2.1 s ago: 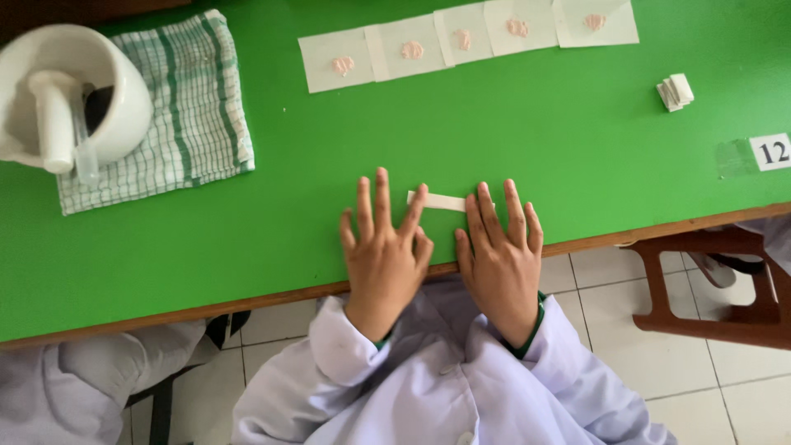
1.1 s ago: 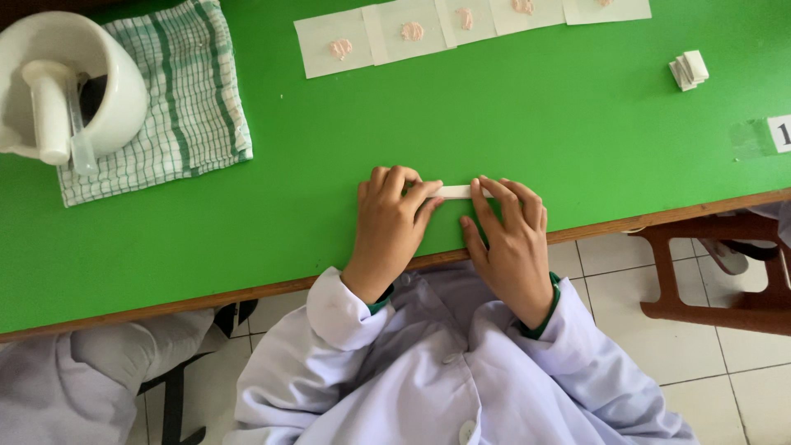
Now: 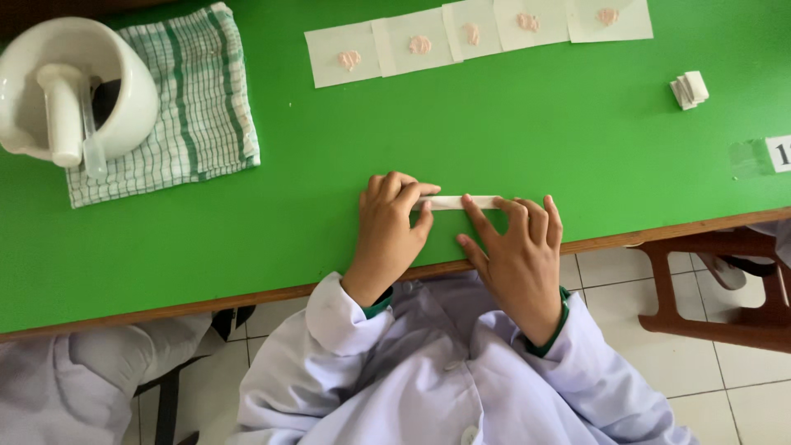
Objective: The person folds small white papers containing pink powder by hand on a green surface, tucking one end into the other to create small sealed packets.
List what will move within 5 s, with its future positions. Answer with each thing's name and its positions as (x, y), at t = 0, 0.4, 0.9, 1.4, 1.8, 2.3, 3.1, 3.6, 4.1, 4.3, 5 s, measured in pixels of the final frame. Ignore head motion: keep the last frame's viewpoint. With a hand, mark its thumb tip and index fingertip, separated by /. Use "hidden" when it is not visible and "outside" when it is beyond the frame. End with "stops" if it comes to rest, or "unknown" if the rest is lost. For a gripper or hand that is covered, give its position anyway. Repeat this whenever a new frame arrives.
folded white powder paper: (456, 203) (460, 200) (458, 200) (457, 201) (454, 200) (451, 203) (458, 216) (458, 238) (454, 255) (450, 248) (448, 214)
left hand: (430, 208)/(436, 193) (442, 226)/(459, 192) (438, 235)/(449, 199) (415, 226)/(419, 191) (429, 221)/(410, 181) (441, 218)/(435, 195) (443, 262)/(426, 212) (446, 279)/(428, 236) (439, 280)/(422, 237) (442, 276)/(425, 226) (446, 263)/(432, 210)
right hand: (461, 233)/(468, 200) (459, 232)/(469, 198) (461, 231)/(468, 200) (462, 232)/(468, 201) (460, 233)/(468, 201) (462, 234)/(463, 203) (460, 259)/(477, 212) (473, 272)/(481, 233) (486, 270)/(477, 258) (485, 273)/(468, 262) (478, 239)/(481, 231)

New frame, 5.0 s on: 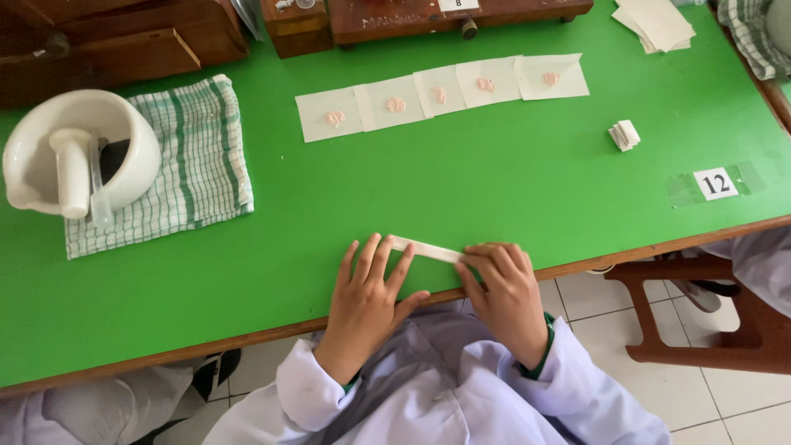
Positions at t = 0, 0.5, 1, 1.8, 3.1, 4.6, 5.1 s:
folded white powder paper: (428, 250) (425, 247) (427, 245) (410, 245) (418, 255) (430, 263) (431, 267)
left hand: (429, 294)/(413, 246) (436, 298)/(413, 246) (442, 296)/(417, 244) (437, 293)/(417, 247) (419, 273)/(403, 235) (438, 249)/(440, 261) (437, 251)/(442, 261)
right hand: (456, 271)/(458, 263) (455, 253)/(462, 242) (438, 244)/(445, 237) (426, 246)/(432, 231) (429, 238)/(432, 230) (442, 243)/(446, 238) (440, 246)/(438, 240)

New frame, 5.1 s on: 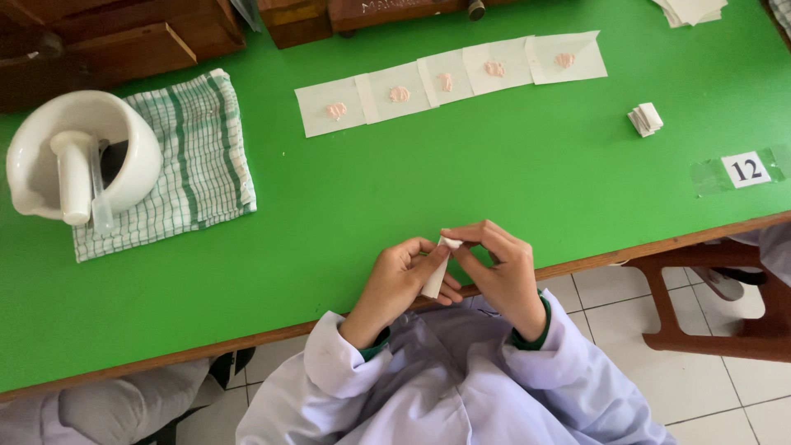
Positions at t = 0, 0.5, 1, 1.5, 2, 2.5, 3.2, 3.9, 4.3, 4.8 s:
folded white powder paper: (440, 266) (438, 265) (441, 262) (441, 266) (442, 267) (444, 269) (442, 267) (437, 267) (446, 256) (457, 243)
left hand: (447, 249)/(452, 258) (436, 248)/(449, 251) (440, 247)/(450, 255) (446, 248)/(452, 263) (444, 250)/(452, 262) (448, 251)/(454, 264) (443, 251)/(438, 256) (436, 250)/(434, 255) (437, 258)/(442, 252) (448, 263)/(448, 259)
right hand: (450, 244)/(447, 237) (459, 244)/(443, 241) (465, 236)/(448, 233) (447, 243)/(447, 233) (453, 239)/(452, 248) (455, 238)/(452, 250) (452, 239)/(449, 247) (456, 259)/(441, 244) (447, 268)/(443, 238) (454, 242)/(448, 233)

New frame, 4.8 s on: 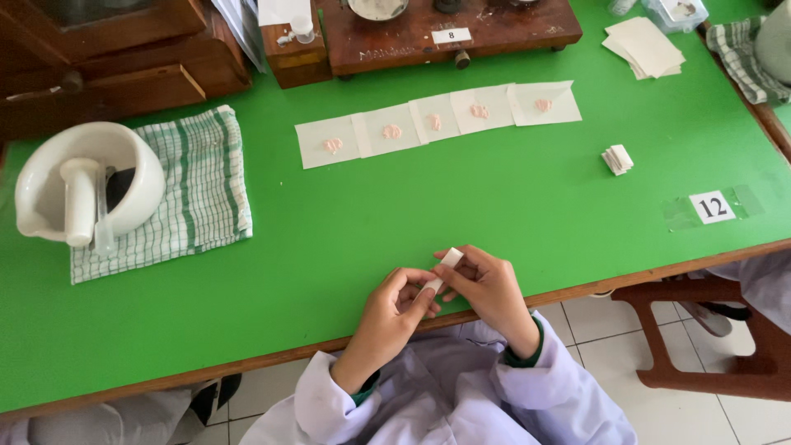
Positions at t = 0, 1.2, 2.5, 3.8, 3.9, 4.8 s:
folded white powder paper: (442, 269) (433, 265) (425, 261) (411, 246) (413, 247) (417, 249)
left hand: (433, 288)/(434, 285) (421, 263)/(415, 244) (419, 251)/(427, 259) (404, 237)/(416, 233) (411, 241)/(418, 237) (427, 254)/(424, 248)
right hand: (439, 269)/(434, 260) (446, 264)/(451, 260) (445, 274)/(438, 267) (432, 276)/(436, 258) stops

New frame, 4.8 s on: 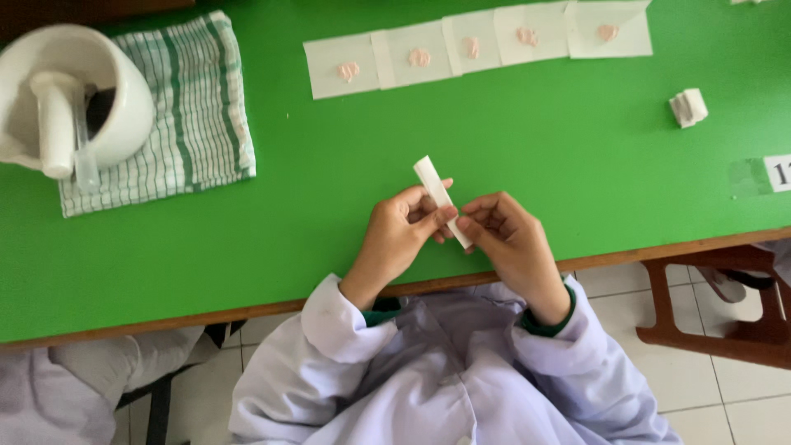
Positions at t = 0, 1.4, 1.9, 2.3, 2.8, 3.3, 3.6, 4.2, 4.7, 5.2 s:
folded white powder paper: (444, 203) (449, 211) (453, 220) (451, 218) (451, 217) (439, 206) (433, 203) (444, 219) (440, 206) (441, 198)
left hand: (455, 209)/(452, 202) (458, 219)/(456, 191) (463, 229)/(460, 199) (460, 227)/(457, 198) (461, 224)/(459, 202) (449, 213)/(445, 191) (443, 209)/(438, 188) (452, 224)/(449, 204) stops
right hand: (462, 222)/(466, 210) (470, 222)/(471, 198) (468, 232)/(472, 215) (466, 229)/(473, 217) (466, 234)/(470, 215) (468, 244)/(468, 229) (467, 248)/(466, 233) (463, 240)/(458, 233) (460, 234)/(458, 229) (458, 223)/(461, 215)

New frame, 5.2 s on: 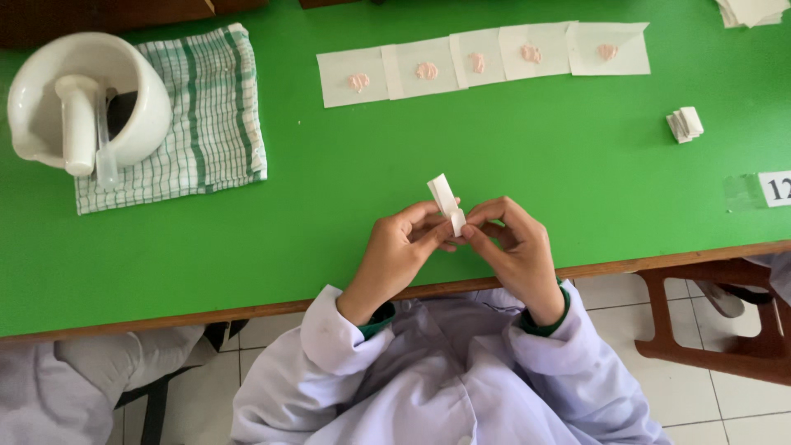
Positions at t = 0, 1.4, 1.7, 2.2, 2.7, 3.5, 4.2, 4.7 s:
folded white powder paper: (447, 206) (435, 206) (435, 206) (433, 211) (435, 212) (440, 218) (461, 238) (465, 235)
left hand: (454, 227)/(457, 210) (444, 222)/(442, 219) (445, 220)/(445, 216) (441, 217)/(441, 220) (446, 220)/(443, 224) (451, 223)/(453, 223) (451, 239)/(474, 219) (447, 241)/(468, 221)
right hand: (463, 230)/(466, 223) (452, 235)/(449, 234) (457, 230)/(449, 234) (456, 232)/(447, 236) (454, 231)/(446, 237) (451, 236)/(448, 241) (460, 238)/(458, 243) (483, 230)/(463, 239)

